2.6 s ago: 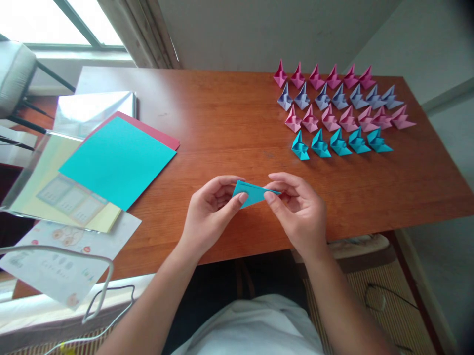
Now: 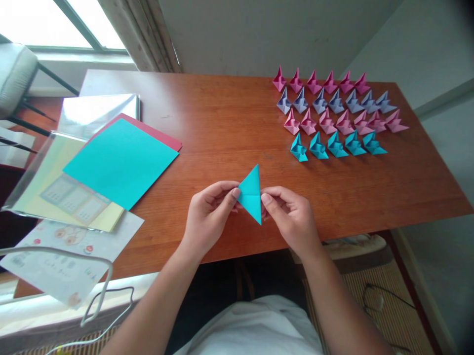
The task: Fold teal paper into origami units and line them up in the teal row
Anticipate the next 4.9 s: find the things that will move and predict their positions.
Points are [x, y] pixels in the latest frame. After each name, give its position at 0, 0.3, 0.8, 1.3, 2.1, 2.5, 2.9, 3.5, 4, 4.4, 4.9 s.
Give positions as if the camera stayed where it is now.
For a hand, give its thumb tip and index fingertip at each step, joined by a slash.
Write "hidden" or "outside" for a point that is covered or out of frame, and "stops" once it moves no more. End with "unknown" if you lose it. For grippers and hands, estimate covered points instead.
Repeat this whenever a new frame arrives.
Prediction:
small folded teal paper: [252, 194] [252, 195] [256, 196] [259, 196] [251, 204] [255, 194] [253, 193] [253, 199] [259, 199] [266, 194] [263, 198]
left hand: [245, 191]/[244, 190] [244, 192]/[245, 190] [243, 197]/[253, 184] [263, 215]/[259, 185] [242, 205]/[254, 182] [245, 199]/[252, 180] [261, 212]/[254, 182] [256, 214]/[255, 181] [260, 215]/[255, 179] [262, 213]/[257, 202] [257, 204]/[256, 203]
right hand: [261, 197]/[256, 200] [260, 198]/[254, 200] [260, 199]/[255, 198] [259, 202]/[254, 197] [263, 207]/[251, 195] [269, 202]/[255, 184] [269, 208]/[255, 185] [259, 198]/[255, 188] [261, 193]/[264, 188] [270, 186]/[276, 184] [267, 195]/[266, 181]

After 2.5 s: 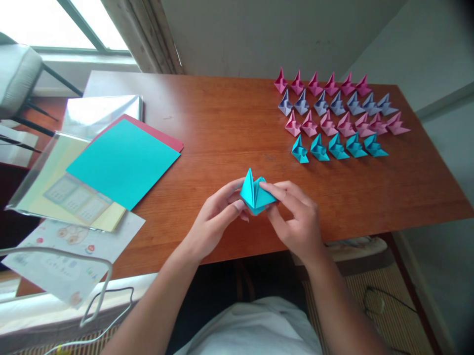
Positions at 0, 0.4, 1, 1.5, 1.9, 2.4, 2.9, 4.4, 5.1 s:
small folded teal paper: [256, 195] [254, 195] [254, 200] [260, 201] [267, 196] [264, 200] [263, 202] [256, 198] [265, 196]
left hand: [246, 200]/[253, 181] [262, 214]/[255, 183] [257, 215]/[256, 182] [261, 217]/[256, 180] [263, 215]/[258, 203] [258, 206]/[257, 204] [258, 206]/[260, 201] [257, 203]/[249, 192] [265, 208]/[254, 215]
right hand: [270, 203]/[256, 186] [270, 210]/[257, 186] [261, 199]/[256, 189] [262, 194]/[265, 190] [271, 188]/[277, 186] [268, 196]/[267, 182] [264, 200]/[261, 194] [258, 205]/[270, 173] [267, 193]/[268, 189]

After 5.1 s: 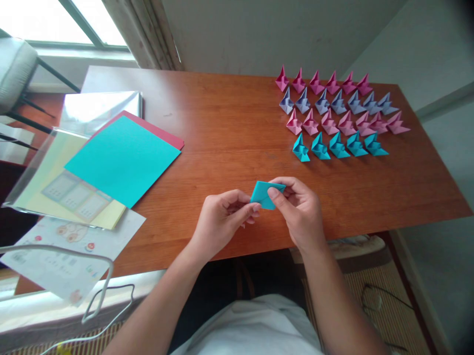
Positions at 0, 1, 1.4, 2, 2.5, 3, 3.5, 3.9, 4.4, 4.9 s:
small folded teal paper: [267, 194] [256, 187] [260, 190] [263, 198] [264, 200] [265, 202] [267, 200] [267, 202] [265, 207] [261, 202]
left hand: [266, 206]/[255, 213] [253, 197]/[247, 208] [258, 201]/[252, 213] [264, 210]/[258, 217] [263, 210]/[261, 213] [265, 212]/[261, 219] [265, 208]/[257, 206] [262, 205]/[256, 206] [264, 207]/[255, 211] [255, 200]/[250, 206]
right hand: [269, 191]/[269, 187] [262, 193]/[260, 199] [270, 187]/[265, 190] [269, 186]/[266, 192] [258, 192]/[260, 189] [253, 196]/[253, 199] [255, 188]/[255, 195] [255, 188]/[255, 194] [252, 192]/[255, 203] [256, 185]/[262, 193]

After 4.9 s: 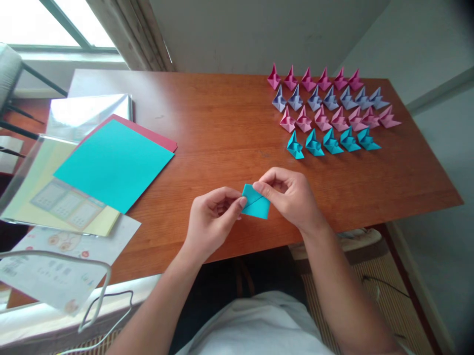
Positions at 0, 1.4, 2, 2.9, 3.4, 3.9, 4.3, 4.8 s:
small folded teal paper: [256, 201] [246, 198] [242, 205] [250, 201] [249, 195] [246, 191] [247, 194] [246, 196]
left hand: [249, 200]/[245, 206] [253, 212]/[245, 213] [255, 209]/[246, 221] [250, 201]/[247, 208] [246, 193]/[247, 200] [233, 193]/[232, 178] [237, 208]/[246, 200] [238, 210]/[245, 202]
right hand: [251, 184]/[257, 193] [251, 186]/[251, 192] [239, 189]/[243, 198] [241, 186]/[245, 193] [252, 187]/[254, 192] [255, 188]/[252, 190] [253, 191]/[252, 193] [252, 212]/[248, 198]

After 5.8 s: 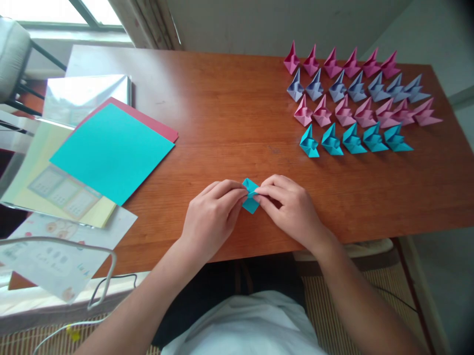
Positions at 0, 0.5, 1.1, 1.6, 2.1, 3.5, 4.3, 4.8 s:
right hand: [257, 197]/[252, 198] [258, 190]/[255, 193] [259, 192]/[255, 194] [267, 197]/[262, 198] [264, 191]/[265, 194] [247, 190]/[253, 200] [254, 197]/[255, 195] [259, 190]/[263, 199]

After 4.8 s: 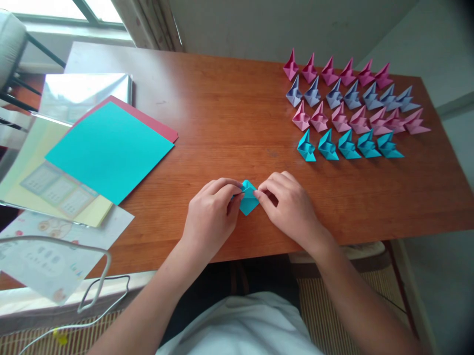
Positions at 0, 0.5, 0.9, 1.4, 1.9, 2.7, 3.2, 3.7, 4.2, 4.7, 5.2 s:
left hand: [241, 192]/[244, 197] [240, 192]/[244, 184] [240, 189]/[245, 184] [241, 189]/[244, 184] [247, 207]/[255, 188] [273, 233]/[260, 196] [263, 226]/[261, 201] [230, 192]/[230, 196] stops
right hand: [257, 192]/[261, 201] [251, 185]/[252, 191] [249, 182]/[250, 188] [249, 183]/[251, 185] [250, 178]/[253, 182] [248, 180]/[252, 183] [271, 201]/[258, 194] [269, 209]/[258, 195] stops

